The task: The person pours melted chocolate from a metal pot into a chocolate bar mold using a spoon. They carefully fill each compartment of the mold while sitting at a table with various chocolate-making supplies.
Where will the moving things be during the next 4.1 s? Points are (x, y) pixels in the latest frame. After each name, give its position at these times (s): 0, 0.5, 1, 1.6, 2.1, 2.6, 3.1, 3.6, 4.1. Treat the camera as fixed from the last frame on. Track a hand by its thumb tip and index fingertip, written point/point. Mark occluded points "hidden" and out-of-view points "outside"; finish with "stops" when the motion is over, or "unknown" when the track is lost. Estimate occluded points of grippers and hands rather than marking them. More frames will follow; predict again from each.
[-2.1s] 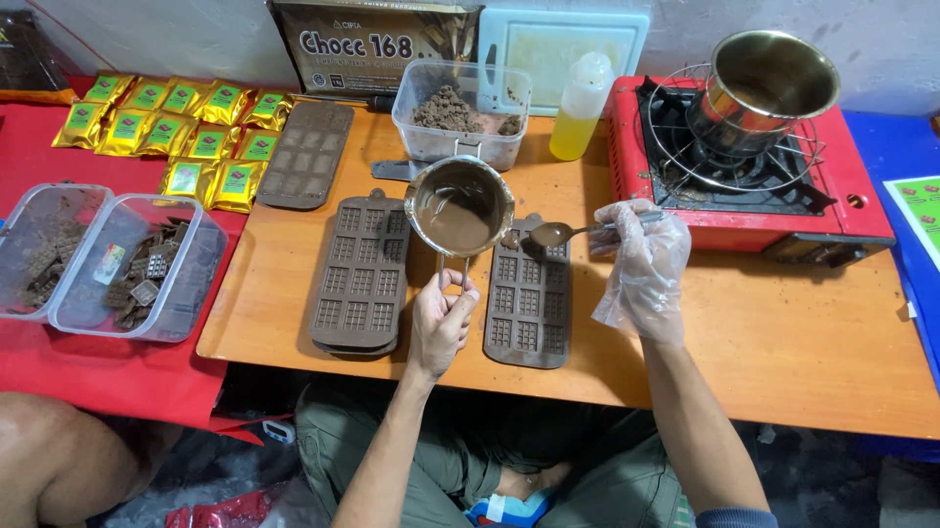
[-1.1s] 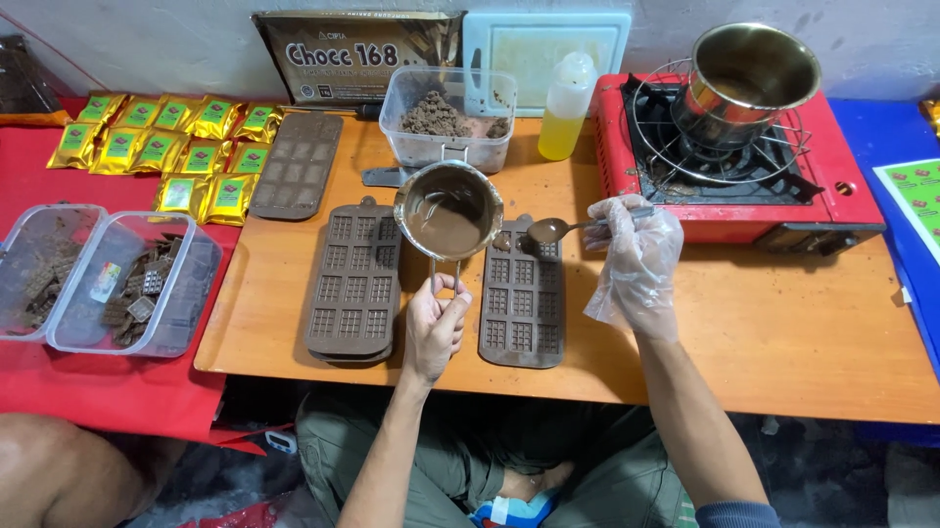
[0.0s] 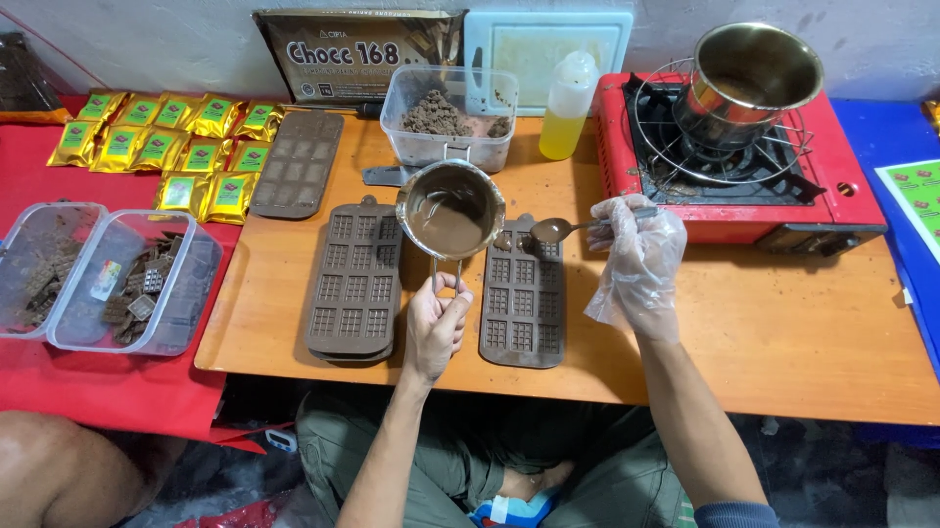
metal spoon: (583, 224) (580, 229) (576, 229) (580, 226) (576, 223) (581, 224) (582, 224) (578, 239) (575, 243)
right hand: (610, 202)/(598, 215) (610, 205)/(593, 216) (600, 208)/(587, 219) (608, 202)/(595, 214) (597, 202)/(581, 213) (606, 202)/(591, 214) (611, 204)/(603, 211) (615, 232)/(602, 229) (611, 233)/(599, 233)

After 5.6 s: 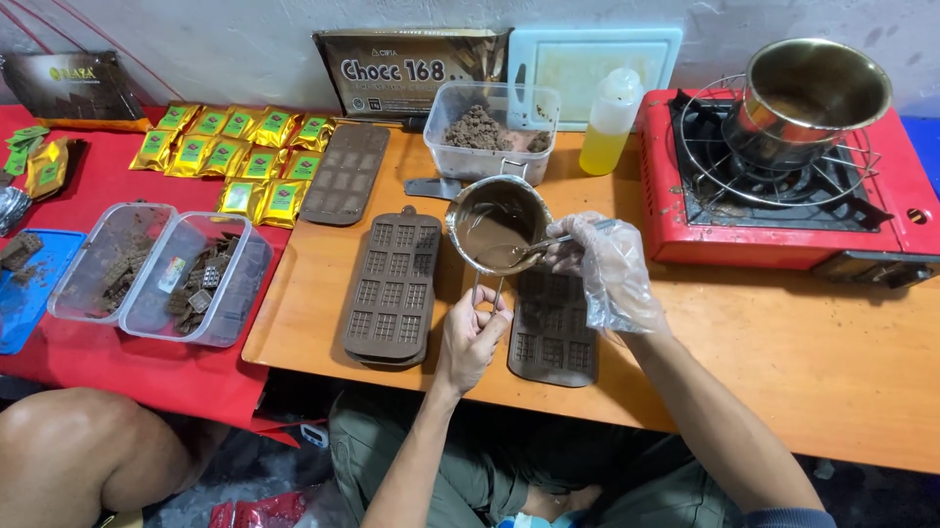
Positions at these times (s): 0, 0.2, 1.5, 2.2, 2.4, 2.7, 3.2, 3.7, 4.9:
metal spoon: (552, 242) (552, 242) (576, 238) (610, 246) (633, 249) (640, 255) (634, 257) (630, 255) (643, 256)
right hand: (561, 221)/(556, 229) (567, 225)/(562, 231) (623, 216)/(610, 223) (657, 234)/(640, 236) (687, 239)/(671, 240) (683, 242)/(675, 246) (668, 240)/(661, 247) (664, 241)/(657, 248) (678, 243)/(666, 251)

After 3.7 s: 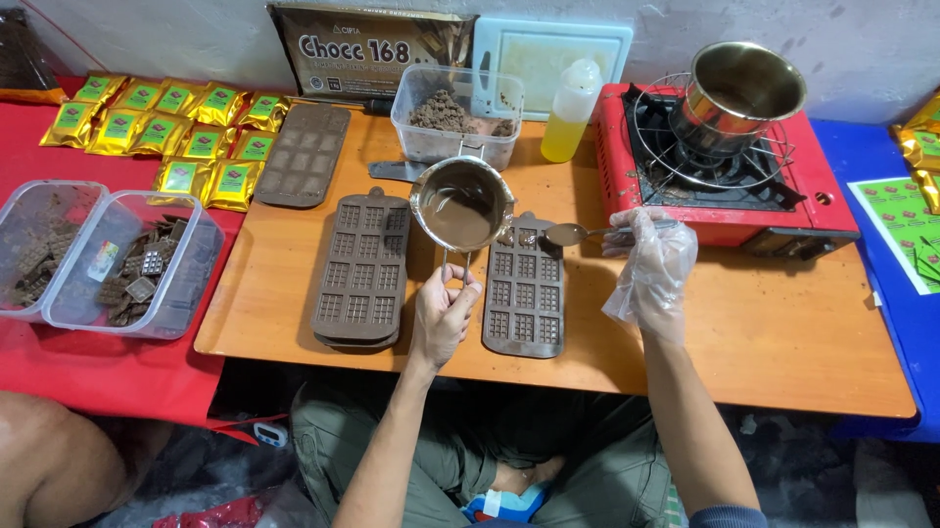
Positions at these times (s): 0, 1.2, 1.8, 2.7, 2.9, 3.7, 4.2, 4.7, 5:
metal spoon: (596, 232) (608, 232) (609, 236) (605, 239) (607, 240) (607, 238) (606, 236) (483, 230) (486, 220)
right hand: (627, 218)/(620, 225) (638, 220)/(627, 228) (641, 222)/(630, 230) (650, 231)/(634, 233) (651, 231)/(635, 233) (655, 227)/(636, 230) (654, 226)/(635, 230) (478, 240)/(470, 237) (504, 231)/(498, 223)

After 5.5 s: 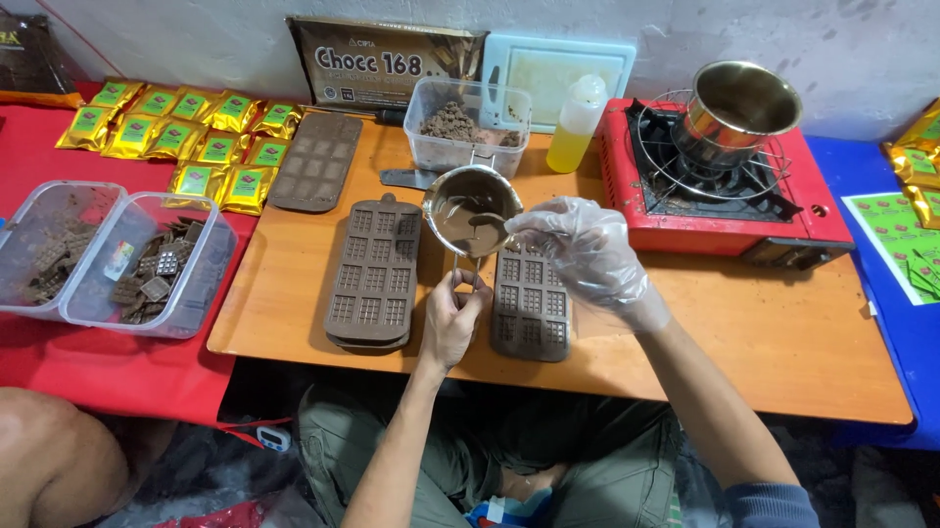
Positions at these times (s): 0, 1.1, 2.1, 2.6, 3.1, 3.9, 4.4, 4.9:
metal spoon: (502, 224) (523, 225) (528, 227) (580, 201) (571, 208) (560, 212) stops
right hand: (512, 232)/(510, 230) (536, 204)/(528, 211) (550, 204)/(538, 211) (624, 172)/(618, 184) (616, 168)/(595, 184) (596, 178)/(569, 194) stops

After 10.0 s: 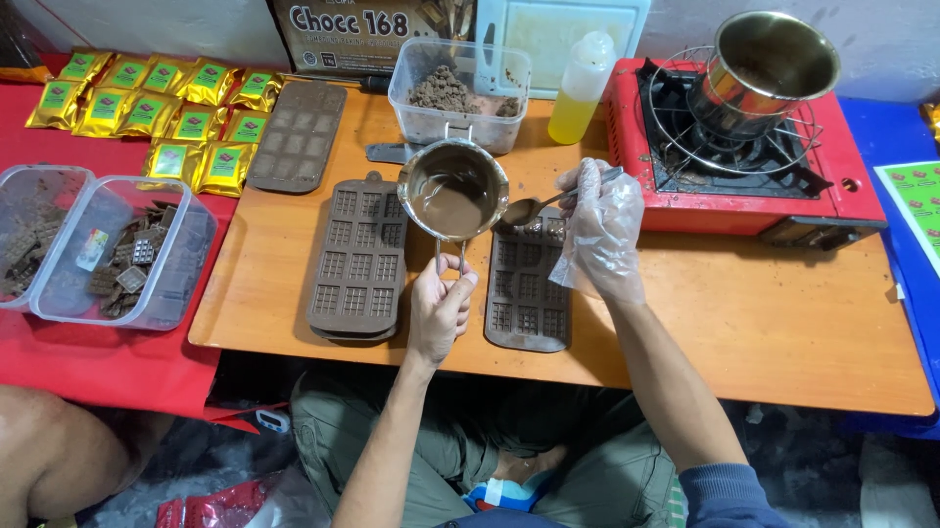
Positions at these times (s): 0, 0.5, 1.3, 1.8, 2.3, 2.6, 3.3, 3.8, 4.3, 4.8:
metal spoon: (554, 199) (552, 200) (551, 201) (554, 201) (569, 209) (562, 224) (565, 188) (487, 223) (511, 215) (520, 214)
right hand: (593, 152)/(564, 178) (587, 155)/(561, 182) (584, 159)/(559, 184) (587, 157)/(563, 184) (617, 181)/(597, 197) (613, 204)/(597, 213) (607, 166)/(586, 178) (504, 203)/(499, 207) (536, 190)/(521, 201) (540, 190)/(527, 199)

